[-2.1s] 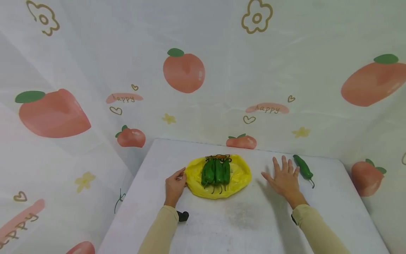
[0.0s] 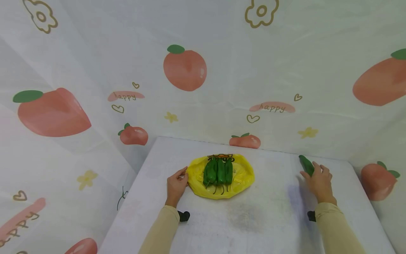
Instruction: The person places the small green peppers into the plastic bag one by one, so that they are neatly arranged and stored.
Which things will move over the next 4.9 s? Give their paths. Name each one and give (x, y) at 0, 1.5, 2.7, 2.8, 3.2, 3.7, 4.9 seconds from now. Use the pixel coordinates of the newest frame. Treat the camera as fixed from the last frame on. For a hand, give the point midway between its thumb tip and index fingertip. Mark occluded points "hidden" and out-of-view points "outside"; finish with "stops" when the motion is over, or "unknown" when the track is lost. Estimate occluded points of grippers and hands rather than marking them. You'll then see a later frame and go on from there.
small green pepper: (308, 167) (307, 168) (302, 167) (301, 166) (296, 166) (290, 166) (275, 165)
right hand: (309, 167) (314, 173) (309, 171) (308, 171) (301, 170) (292, 169) (274, 166)

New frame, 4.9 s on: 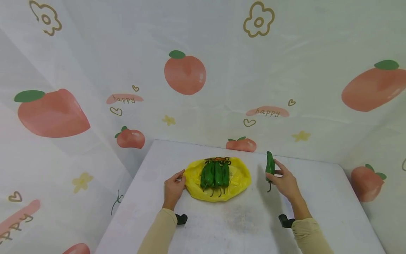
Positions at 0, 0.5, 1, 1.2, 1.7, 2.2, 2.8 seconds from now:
small green pepper: (270, 166) (262, 163) (249, 163) (244, 165) (234, 166) (227, 171) (225, 173)
right hand: (270, 168) (261, 165) (249, 166) (244, 167) (232, 167) (225, 172) (224, 173)

